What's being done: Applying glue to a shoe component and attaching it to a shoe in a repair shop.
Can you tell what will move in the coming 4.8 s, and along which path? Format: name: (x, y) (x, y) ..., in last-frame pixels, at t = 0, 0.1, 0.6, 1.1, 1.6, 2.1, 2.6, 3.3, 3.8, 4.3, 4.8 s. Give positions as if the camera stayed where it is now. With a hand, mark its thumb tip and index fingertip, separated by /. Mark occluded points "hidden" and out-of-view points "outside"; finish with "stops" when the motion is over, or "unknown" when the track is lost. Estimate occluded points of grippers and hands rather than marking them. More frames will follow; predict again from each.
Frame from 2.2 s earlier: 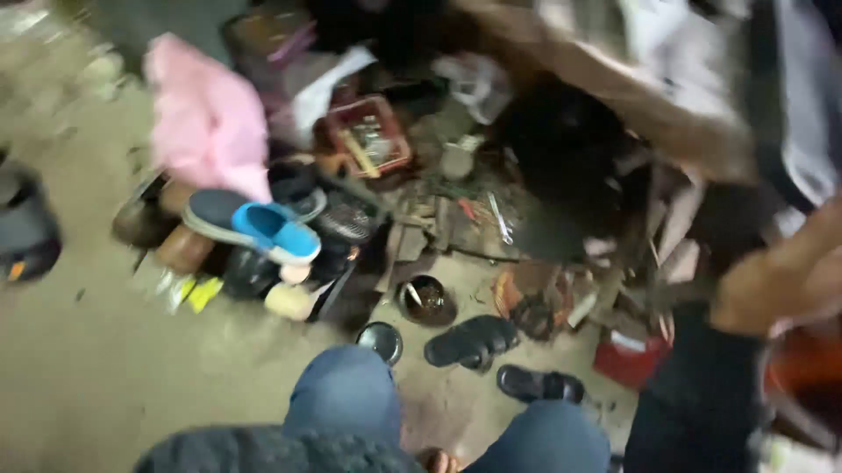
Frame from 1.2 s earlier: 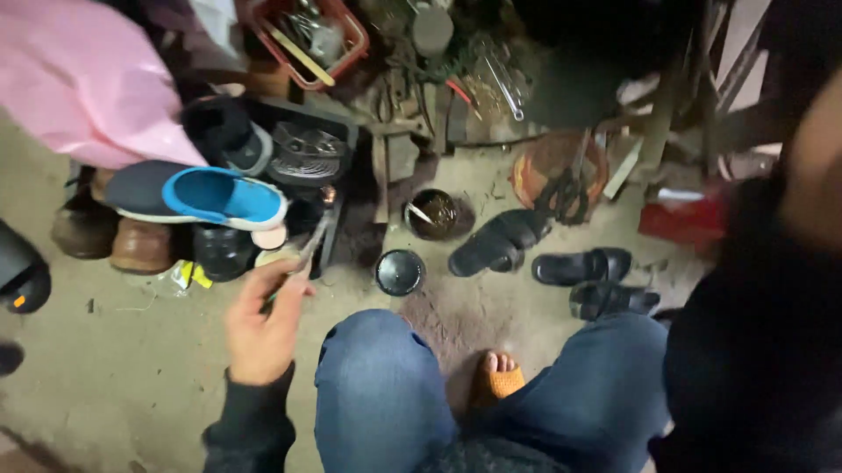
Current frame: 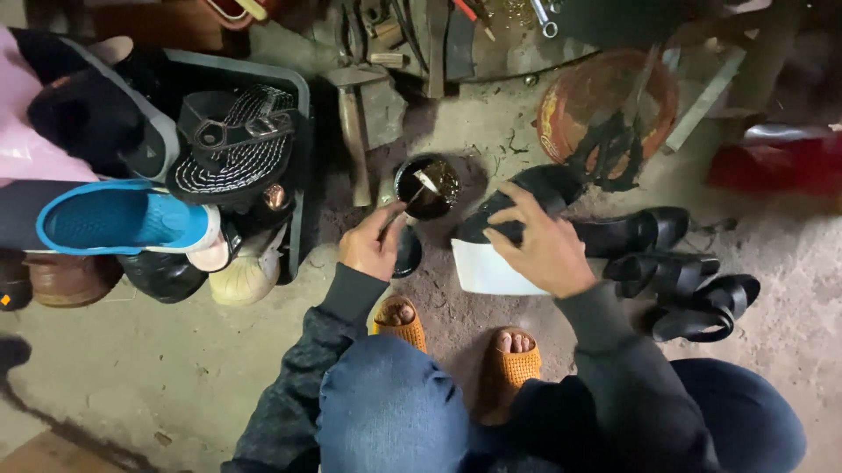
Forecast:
white sandal strap: (497, 269) (485, 261) (469, 235) (475, 292) (479, 270) (545, 263) (559, 265) (558, 264) (593, 263) (651, 297) (734, 339)
green-handled scissors: (395, 218) (400, 208) (387, 203) (414, 202) (410, 194) (414, 210) (421, 198) (431, 204) (413, 220) (374, 397) (474, 449)
left hand: (401, 217)/(406, 204) (403, 212)/(408, 201) (397, 199)/(402, 190) (418, 204)/(414, 203) (418, 202)/(414, 200) (424, 209)/(421, 209) (430, 202)/(426, 199) (449, 203)/(446, 199) (397, 205)/(408, 212) (407, 385)/(414, 383) outside/(468, 434)
right hand: (488, 236)/(494, 186) (477, 226)/(474, 182) (459, 199)/(434, 164) (469, 263)/(470, 221) (481, 262)/(488, 244) (550, 261)/(555, 257) (552, 268)/(560, 253) (557, 271)/(566, 253) (556, 279)/(569, 255) (592, 302)/(596, 275) (654, 358)/(639, 322)

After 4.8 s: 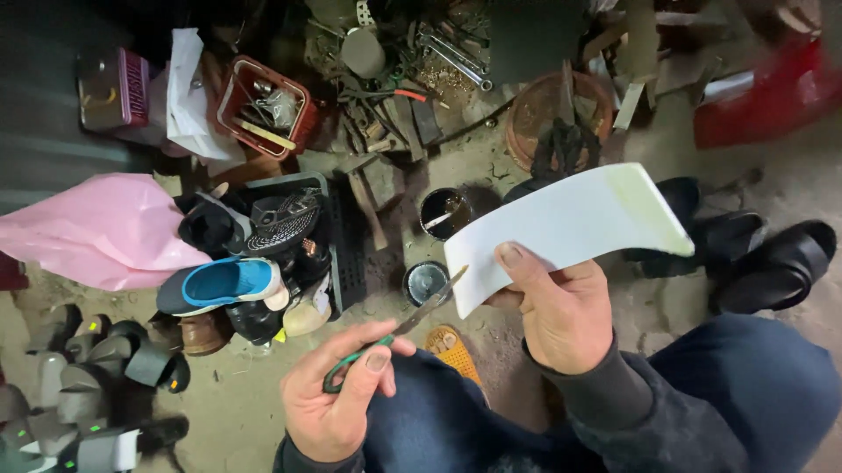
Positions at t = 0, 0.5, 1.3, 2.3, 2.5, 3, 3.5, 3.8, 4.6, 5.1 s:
white sandal strap: (568, 223) (570, 226) (606, 214) (580, 230) (582, 221) (573, 227) (578, 225) (574, 224) (582, 231) (574, 232)
green-handled scissors: (392, 334) (413, 338) hidden (409, 287) (391, 267) (430, 305) (407, 275) (442, 287) (435, 277) (443, 289)
left hand: (380, 350)/(390, 327) (417, 346)/(417, 335) (441, 337)/(465, 312) (398, 301)/(409, 271) (372, 307)/(381, 276) (400, 323)/(440, 303) (394, 315)/(404, 284) (416, 326)/(434, 296) (402, 316)/(424, 286) (409, 321)/(435, 293)
right hand: (513, 252)/(504, 234) (517, 271)/(508, 254) (549, 241)/(549, 216) (526, 265)/(521, 237) (528, 256)/(521, 239) (525, 263)/(520, 234) (527, 258)/(521, 236) (526, 257)/(518, 236) (528, 260)/(524, 236) (521, 257)/(518, 234)

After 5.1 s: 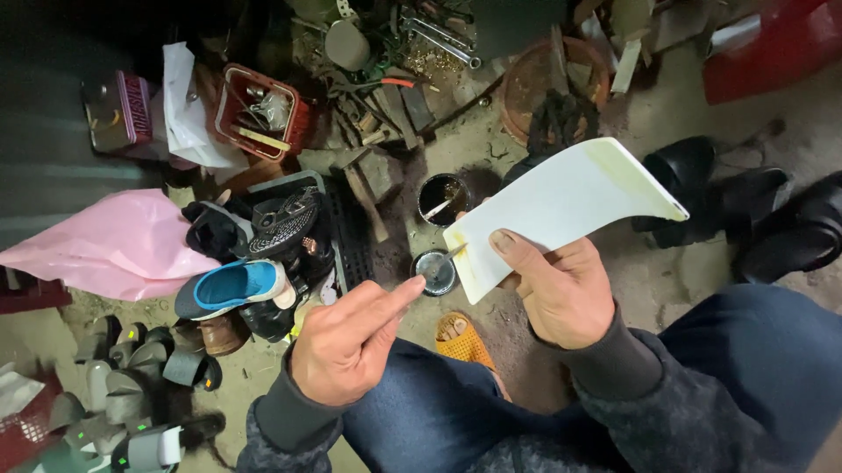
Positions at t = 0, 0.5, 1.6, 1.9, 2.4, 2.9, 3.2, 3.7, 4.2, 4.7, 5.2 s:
white sandal strap: (555, 206) (538, 206) (554, 208) (481, 290) (477, 287) (474, 288) (474, 288) (469, 285) (506, 193) (522, 196) (545, 189)
green-handled scissors: (425, 276) (427, 291) (395, 239) (426, 220) hidden hidden hidden (378, 217) (302, 292) (349, 333) (389, 320)
left hand: (395, 310)/(415, 280) (394, 325)/(417, 296) (410, 235)/(407, 228) (434, 216)/(436, 212) (461, 201)/(464, 193) (465, 198)/(469, 195) (462, 200)/(465, 195) (368, 215)/(379, 212) (322, 287)/(332, 274) (344, 344)/(354, 320) (379, 340)/(387, 330)
right hand: (502, 237)/(499, 214) (493, 239)/(485, 213) (534, 233)/(541, 223) (503, 275)/(480, 265) (491, 260)/(477, 253) (491, 263)/(477, 256) (494, 266)/(481, 259) (488, 264)/(475, 259) (473, 216)/(481, 210) (464, 252)/(436, 223) (483, 247)/(459, 222)

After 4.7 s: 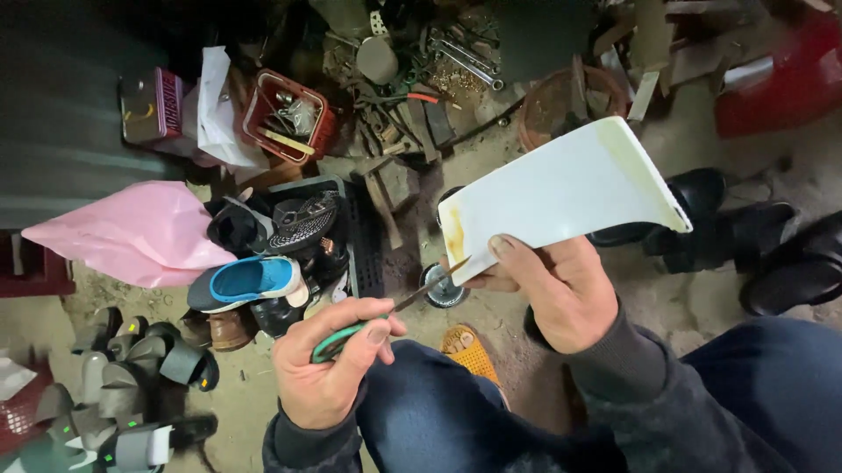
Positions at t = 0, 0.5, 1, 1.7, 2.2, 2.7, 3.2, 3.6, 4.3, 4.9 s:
white sandal strap: (559, 194) (582, 189) (575, 191) (550, 198) (547, 185) (545, 184) (544, 184) (538, 194) (540, 199) (526, 202)
green-handled scissors: (384, 315) (423, 306) (401, 297) (405, 313) (398, 338) (416, 308) (420, 300) (412, 284) (399, 267) (401, 284)
left hand: (379, 325)/(389, 304) (412, 325)/(422, 314) (392, 311)/(403, 296) (387, 316)/(399, 313) (375, 345)/(389, 331) (406, 326)/(409, 305) (398, 318)/(409, 301) (380, 302)/(400, 287) (377, 291)/(382, 278) (371, 301)/(392, 289)
right hand: (501, 244)/(473, 218) (519, 240)/(495, 217) (514, 246)/(502, 260) (503, 251)/(490, 255) (500, 240)/(481, 220) (503, 234)/(484, 218) (499, 240)/(477, 223) (493, 248)/(477, 226) (495, 252)/(479, 224) (489, 256)/(470, 226)

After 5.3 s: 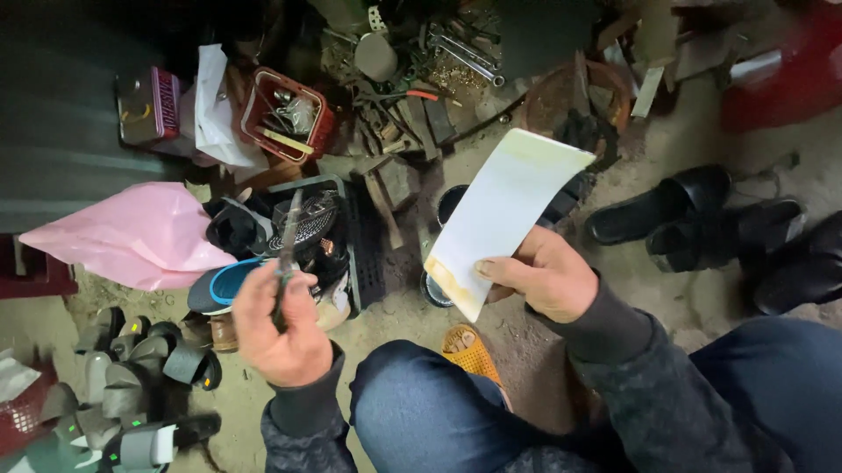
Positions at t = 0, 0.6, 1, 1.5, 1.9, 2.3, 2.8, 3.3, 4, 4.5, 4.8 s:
white sandal strap: (503, 214) (463, 320) (475, 237) (516, 209) (636, 163) (632, 176) (620, 190) (616, 195) (608, 190) (592, 211) (598, 200)
green-handled scissors: (286, 263) (376, 236) (327, 227) (397, 244) (412, 239) (448, 229) (470, 222) (464, 213) (355, 269) (387, 311) (404, 303)
left hand: (297, 283)/(275, 266) (403, 254)/(398, 234) (361, 235)/(367, 252) (427, 262)/(423, 292) (421, 242)/(424, 227) (451, 232)/(449, 228) (470, 228)/(469, 219) (471, 212)/(470, 212) (334, 274)/(356, 258) (380, 317)/(387, 300) (415, 311)/(418, 297)
right hand: (481, 262)/(466, 254) (462, 327)/(467, 359) (496, 275)/(497, 296) (476, 238)/(473, 208) (582, 165)/(570, 172) (569, 178)/(568, 181) (565, 196)/(570, 195) (565, 206)/(566, 200) (536, 216)/(544, 190) (517, 246)/(512, 216) (521, 244)/(512, 222)

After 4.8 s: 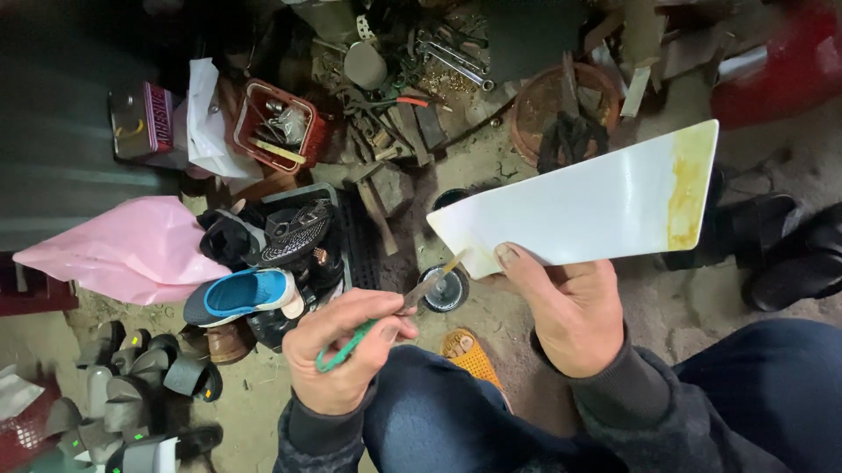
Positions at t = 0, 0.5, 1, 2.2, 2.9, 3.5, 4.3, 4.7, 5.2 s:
white sandal strap: (579, 206) (578, 206) (568, 197) (656, 180) (624, 191) (602, 191) (623, 223) (613, 221) (629, 204)
green-handled scissors: (388, 315) (411, 320) (339, 260) (435, 223) (397, 218) (364, 255) (438, 315) (445, 319) (458, 332)
left hand: (399, 323)/(402, 308) (410, 332)/(419, 314) (327, 268)/(341, 251) (442, 215)/(439, 214) (391, 216)/(397, 215) (359, 263)/(368, 245) (429, 334)/(431, 307) (434, 340)/(439, 319) (435, 356)/(446, 335)
right hand: (504, 252)/(496, 230) (514, 254)/(494, 250) (511, 231)/(504, 210) (588, 196)/(585, 190) (560, 213)/(564, 198) (545, 218)/(545, 199) (554, 263)/(544, 226) (551, 258)/(538, 232) (558, 243)/(549, 218)

